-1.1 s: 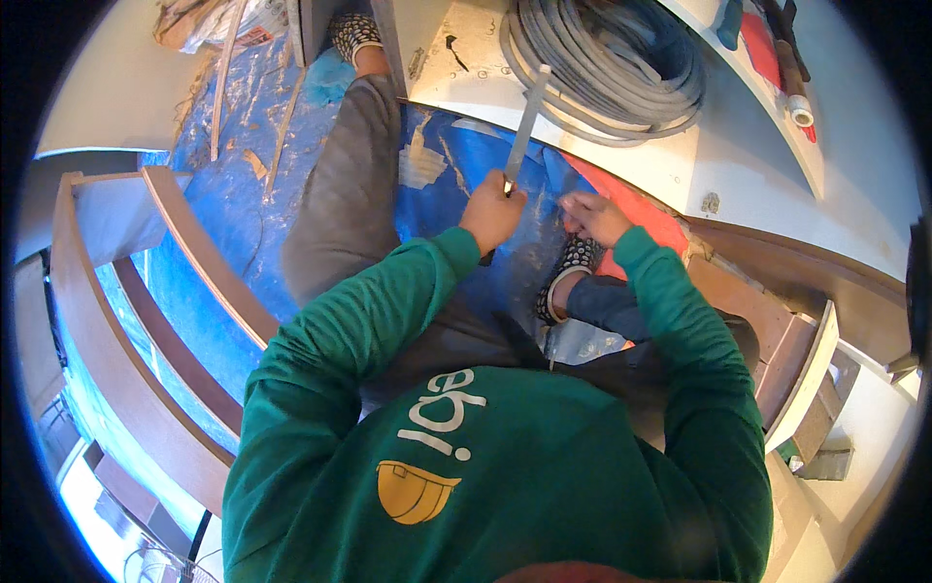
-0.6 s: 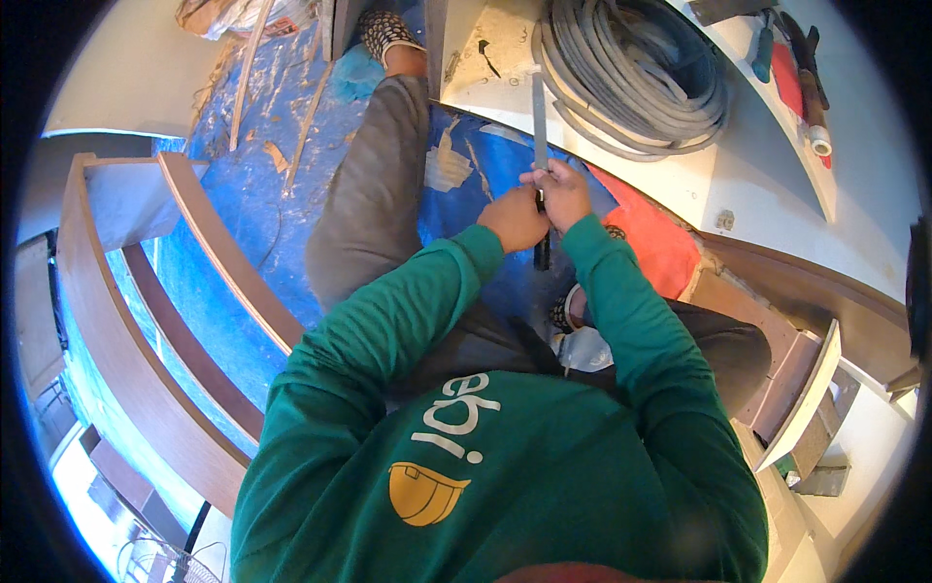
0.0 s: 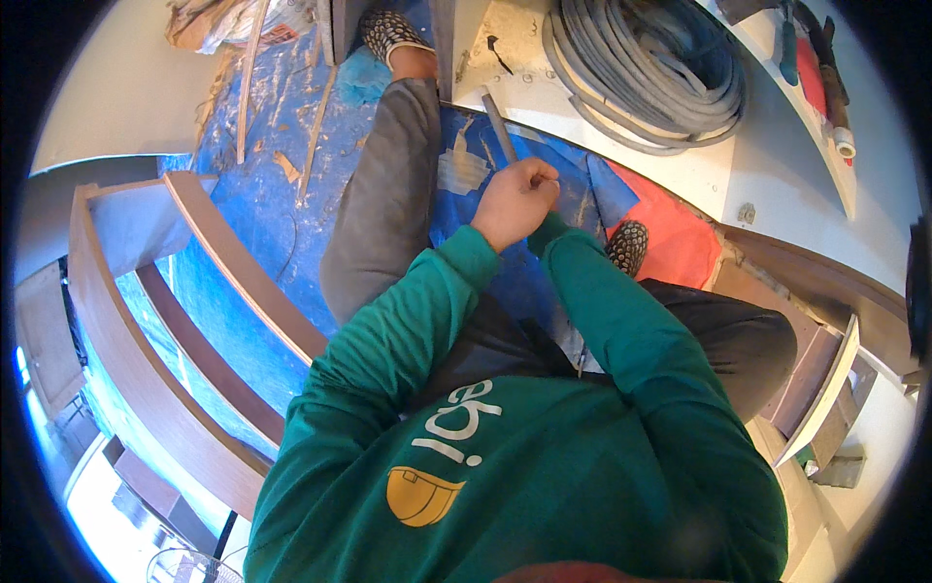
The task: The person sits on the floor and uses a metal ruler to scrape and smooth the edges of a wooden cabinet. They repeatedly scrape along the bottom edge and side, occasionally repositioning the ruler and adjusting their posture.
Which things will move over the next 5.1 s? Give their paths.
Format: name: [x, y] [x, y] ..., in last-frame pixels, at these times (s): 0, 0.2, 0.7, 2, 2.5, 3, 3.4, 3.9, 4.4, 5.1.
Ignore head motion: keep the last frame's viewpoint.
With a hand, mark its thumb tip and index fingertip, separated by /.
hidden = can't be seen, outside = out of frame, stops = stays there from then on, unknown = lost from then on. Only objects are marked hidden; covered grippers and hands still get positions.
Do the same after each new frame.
flat metal file with black handle: [511, 157] [497, 163] [504, 158] [592, 192] [570, 179] [600, 191] [595, 181] [596, 183] [573, 179] [620, 198]
right hand: [518, 180]/[520, 184] [511, 185]/[514, 189] [519, 176]/[521, 181] [599, 180]/[589, 184] [563, 174]/[556, 183] [604, 183]/[593, 182] [600, 172]/[585, 174] [588, 168]/[580, 171] [568, 178]/[555, 183] [626, 188]/[615, 189]

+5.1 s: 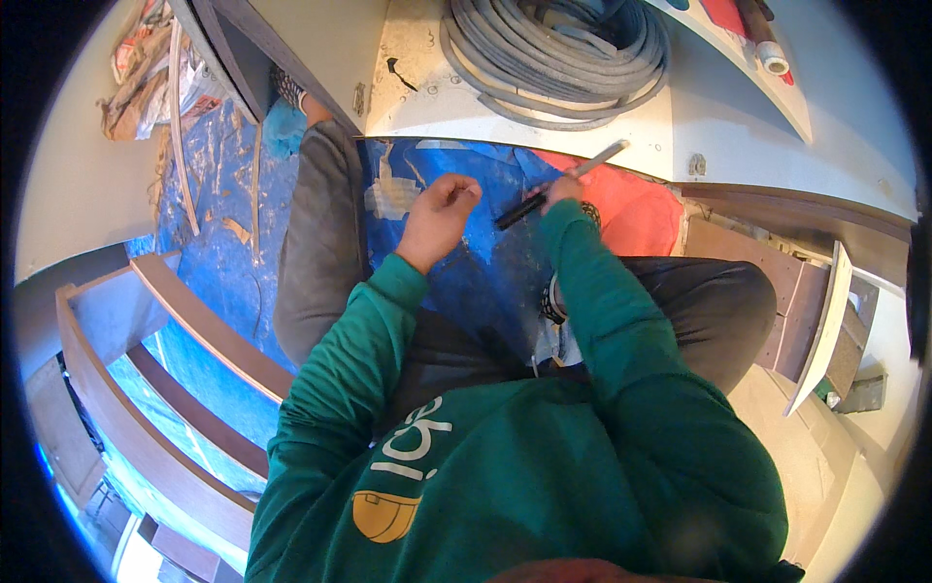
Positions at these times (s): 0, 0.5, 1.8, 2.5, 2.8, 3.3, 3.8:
flat metal file with black handle: [564, 182] [564, 189] [569, 195] [583, 193] [625, 193] [555, 186] [513, 171]
left hand: [474, 190]/[474, 189] [480, 192]/[480, 190] [490, 194]/[489, 193] [487, 200]/[485, 199] [491, 200]/[488, 199] [498, 200]/[484, 213] [496, 193]/[490, 203]
right hand: [568, 171]/[556, 174] [571, 172]/[556, 177] [570, 179]/[567, 184] [583, 180]/[572, 182] [620, 179]/[621, 189] [551, 157]/[549, 170] [493, 163]/[494, 173]

